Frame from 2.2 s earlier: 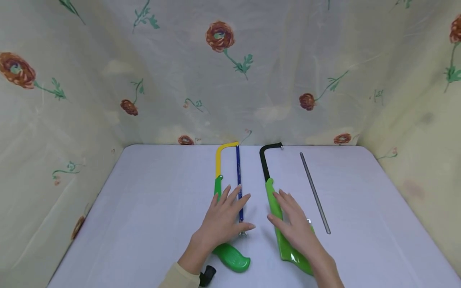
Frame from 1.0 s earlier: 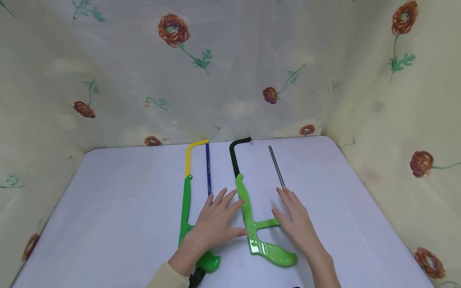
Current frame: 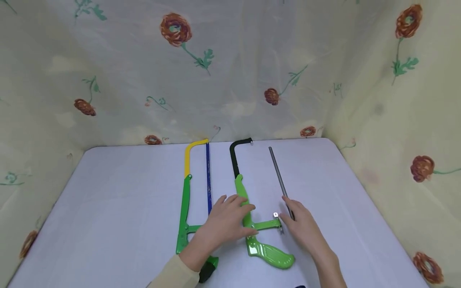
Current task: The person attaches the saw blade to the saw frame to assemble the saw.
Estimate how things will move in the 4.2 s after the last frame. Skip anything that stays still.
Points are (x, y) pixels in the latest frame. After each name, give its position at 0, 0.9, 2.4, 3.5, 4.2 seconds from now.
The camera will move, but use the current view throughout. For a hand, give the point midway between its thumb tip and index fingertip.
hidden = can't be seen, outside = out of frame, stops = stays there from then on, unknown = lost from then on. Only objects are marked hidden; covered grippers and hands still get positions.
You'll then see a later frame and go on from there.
gray metal saw blade: (281, 182) (281, 183) (278, 184) (265, 182) (266, 180)
right hand: (288, 200) (291, 201) (295, 213) (284, 204) (283, 200)

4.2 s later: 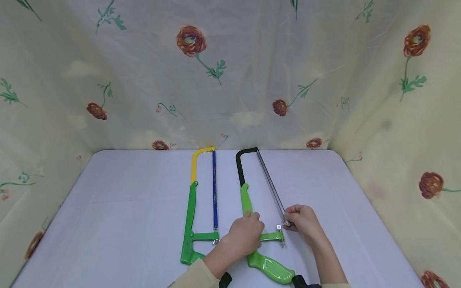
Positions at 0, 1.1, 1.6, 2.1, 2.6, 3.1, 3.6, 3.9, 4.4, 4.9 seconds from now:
right hand: (289, 210) (288, 209) (285, 213) (284, 215) (283, 215) (282, 215) (284, 217) (284, 217) (284, 217) (286, 223)

